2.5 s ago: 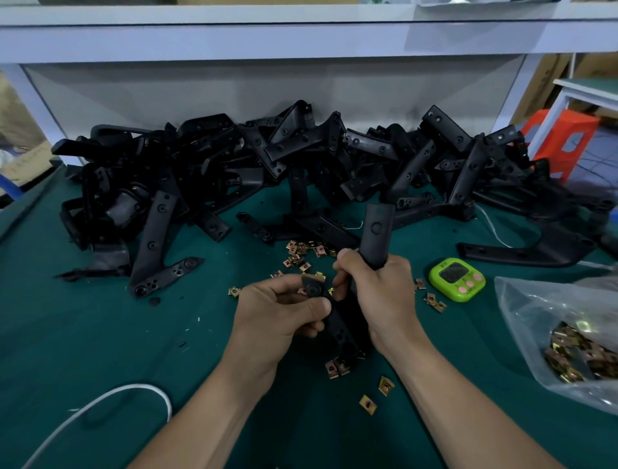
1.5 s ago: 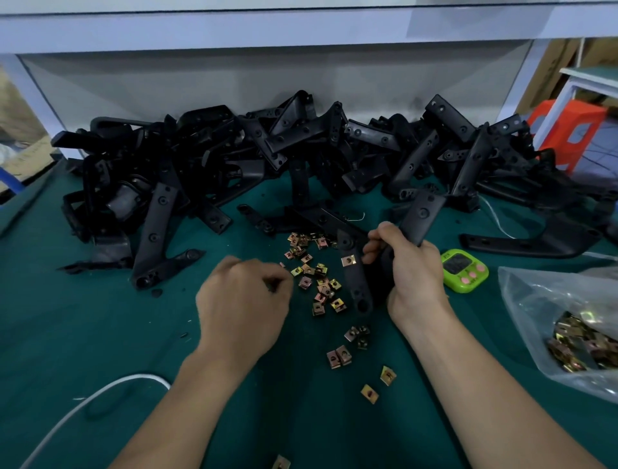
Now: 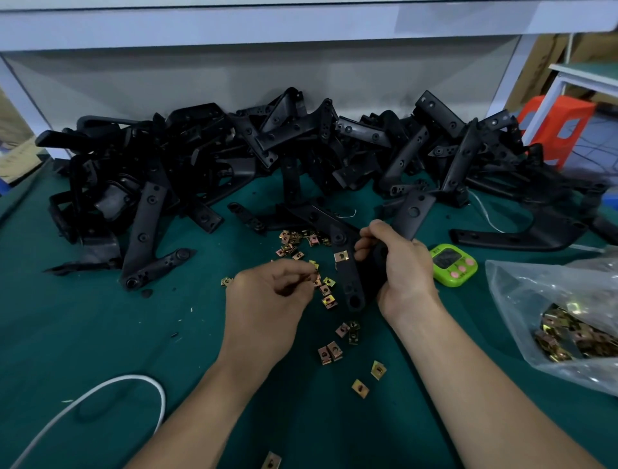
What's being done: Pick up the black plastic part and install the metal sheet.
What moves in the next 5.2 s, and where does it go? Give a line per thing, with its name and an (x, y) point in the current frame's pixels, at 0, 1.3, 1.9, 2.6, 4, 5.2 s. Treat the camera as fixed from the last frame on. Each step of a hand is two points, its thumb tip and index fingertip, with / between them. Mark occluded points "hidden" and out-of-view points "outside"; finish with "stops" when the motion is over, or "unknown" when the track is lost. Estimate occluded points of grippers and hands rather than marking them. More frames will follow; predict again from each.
black plastic bracket: (373, 268) (371, 271) (372, 269) (369, 271) (365, 273) outside
brass metal clip: hidden hidden hidden (315, 288) (346, 303) hidden
left hand: (311, 281)/(318, 269) (322, 295)/(330, 294) (325, 290)/(320, 289) (316, 293)/(313, 295) (341, 271)/(348, 297) outside
right hand: (369, 223)/(363, 233) (364, 226)/(360, 234) (366, 224)/(361, 235) (364, 226)/(359, 235) (356, 224)/(350, 237) outside

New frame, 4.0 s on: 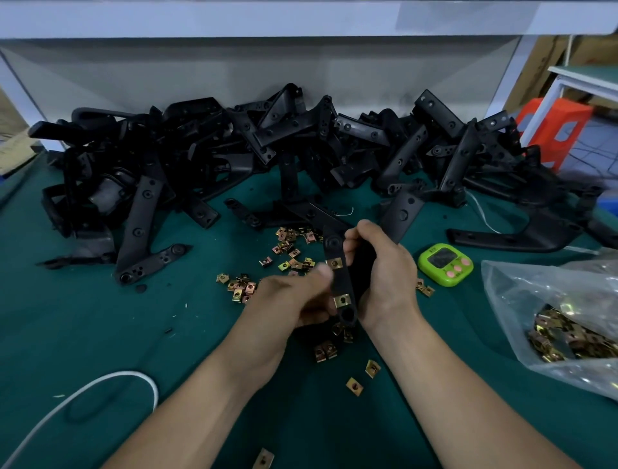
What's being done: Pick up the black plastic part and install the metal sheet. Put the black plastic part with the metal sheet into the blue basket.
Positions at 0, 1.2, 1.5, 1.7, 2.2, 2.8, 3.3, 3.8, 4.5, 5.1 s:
black plastic bracket: (361, 271) outside outside hidden hidden hidden hidden hidden hidden hidden
black plastic bracket: (309, 212) hidden hidden hidden hidden (309, 214) (330, 226) (321, 244) (341, 239) (340, 240)
left hand: (337, 269)/(344, 295) outside outside outside (421, 198)/(455, 187) (210, 256)/(224, 249) (297, 224)/(274, 192) (290, 239)/(303, 247) (269, 257)/(277, 258) (272, 257)/(270, 221)
right hand: (353, 222)/(347, 235) outside outside outside (484, 183)/(474, 194) (310, 230)/(322, 218) (347, 239)/(318, 250) (355, 275)/(356, 253) (350, 261)/(354, 261) (351, 263)/(349, 257)

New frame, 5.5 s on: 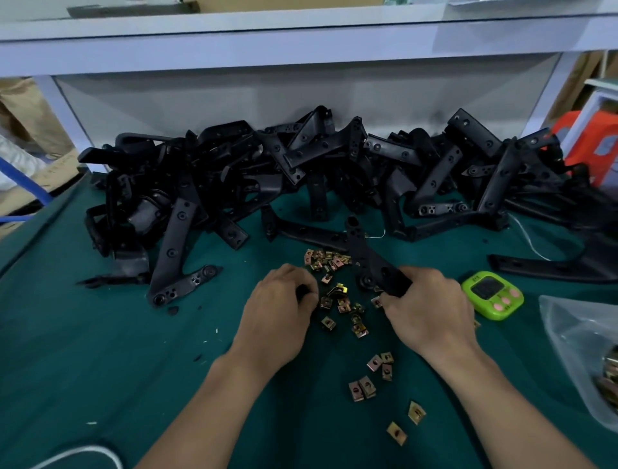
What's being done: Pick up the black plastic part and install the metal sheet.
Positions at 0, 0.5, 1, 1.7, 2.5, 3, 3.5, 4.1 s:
black plastic bracket: (374, 265) (363, 270) (359, 270) (414, 226) (394, 231) (401, 230) (375, 273) (375, 276)
brass metal clip: hidden hidden hidden (347, 292) (338, 288) (329, 280) (320, 273) (332, 282)
left hand: (310, 292)/(317, 295) (319, 294)/(331, 296) (319, 289)/(329, 286) (329, 292)/(336, 272) (333, 295)/(340, 274) (335, 279)/(346, 286) (316, 281)/(317, 267) (332, 286)/(327, 276)
right hand: (385, 292)/(383, 288) (362, 294)/(368, 287) (359, 295)/(353, 288) (355, 291)/(362, 290) (347, 291)/(348, 293) (345, 290)/(352, 295) (410, 297)/(405, 290) (434, 315)/(414, 297)

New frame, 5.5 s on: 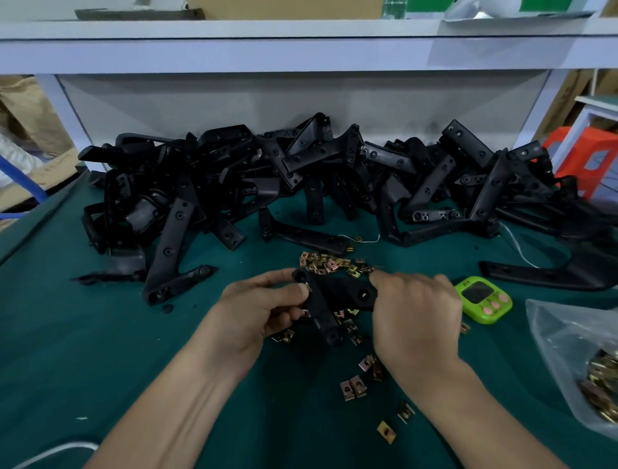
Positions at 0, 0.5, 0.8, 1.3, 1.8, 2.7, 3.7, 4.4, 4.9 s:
black plastic bracket: (340, 292) (376, 272) (388, 271) (381, 274) (370, 280) (368, 277) (353, 270) (565, 273) outside
brass metal clip: (305, 288) (341, 260) (359, 248) (353, 252) (336, 266) (333, 268) (317, 263) (526, 211) outside
brass metal clip: hidden hidden hidden (333, 302) (338, 299) (346, 303) hidden hidden hidden
left hand: (309, 294)/(306, 280) (308, 275)/(316, 265) (345, 326)/(346, 315) (320, 296)/(335, 307) (333, 285)/(344, 293) (338, 298)/(341, 300) (330, 282)/(335, 253) (570, 226)/(543, 262) outside
right hand: (412, 316)/(382, 315) (418, 311)/(410, 303) (418, 304)/(412, 293) (413, 306)/(412, 299) (408, 306)/(403, 301) (432, 316)/(411, 304) (365, 292)/(372, 277) (563, 328)/(601, 298) outside

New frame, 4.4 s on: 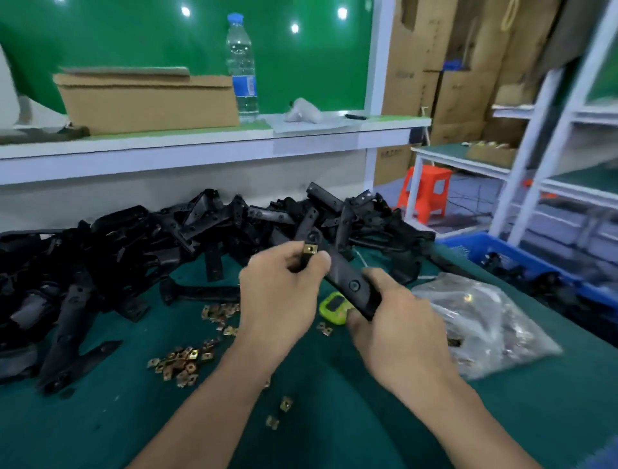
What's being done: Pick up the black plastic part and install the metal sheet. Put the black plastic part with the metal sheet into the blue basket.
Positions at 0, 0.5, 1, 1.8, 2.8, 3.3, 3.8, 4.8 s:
black plastic bracket: (346, 278) (597, 343) (530, 259) hidden hidden hidden hidden hidden
black plastic bracket: (401, 271) (401, 271) (395, 274) (385, 279) (224, 397) (224, 397) (221, 410) (213, 324)
brass metal clip: (310, 249) (560, 313) hidden hidden hidden hidden hidden hidden
left hand: (323, 254)/(318, 275) (581, 300)/(567, 304) (526, 235)/(516, 228) (273, 265)/(285, 255) (221, 338)/(227, 306) (217, 338)/(230, 322) (210, 341)/(226, 322) (206, 315)/(207, 317)
right hand: (348, 309)/(359, 287) (613, 370)/outside (539, 266)/(537, 265) (372, 274)/(368, 271) (269, 338)/(245, 329) (244, 354)/(251, 359) (233, 405)/(233, 391) (242, 311)/(228, 312)

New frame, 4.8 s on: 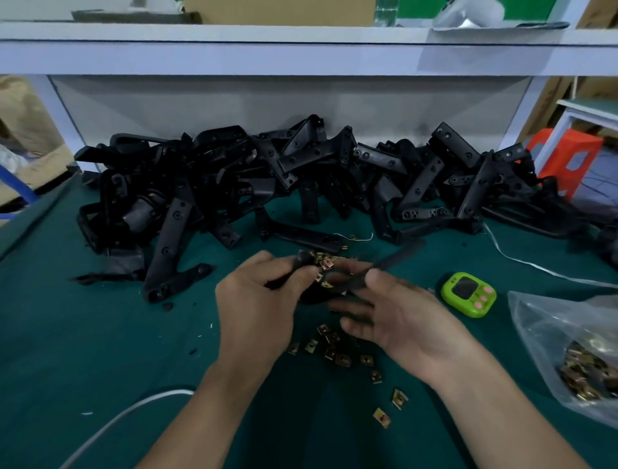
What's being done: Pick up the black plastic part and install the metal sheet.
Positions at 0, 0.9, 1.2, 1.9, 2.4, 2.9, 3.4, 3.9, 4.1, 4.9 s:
black plastic bracket: (333, 285) (345, 290) (382, 278) (381, 285) (371, 297) (363, 304) (362, 304) (361, 308) (364, 310) (363, 313)
brass metal clip: hidden hidden hidden hidden (317, 278) (338, 292) (338, 293) (341, 293) (345, 298) (338, 302)
left hand: (312, 266)/(317, 270) (329, 281)/(336, 261) (266, 280)/(276, 269) (292, 276)/(295, 275) (307, 283)/(319, 271) (335, 299)/(340, 304) (341, 300)/(339, 296) (344, 298)/(338, 292) (351, 302)/(345, 296) (337, 307)/(341, 297)
right hand: (361, 273)/(336, 268) (351, 304)/(352, 244) (387, 292)/(387, 292) (384, 295)/(376, 286) (373, 298)/(373, 283) (379, 301)/(368, 280) (381, 306)/(368, 288) (386, 305)/(366, 288) (389, 310)/(365, 288) (390, 308)/(367, 290)

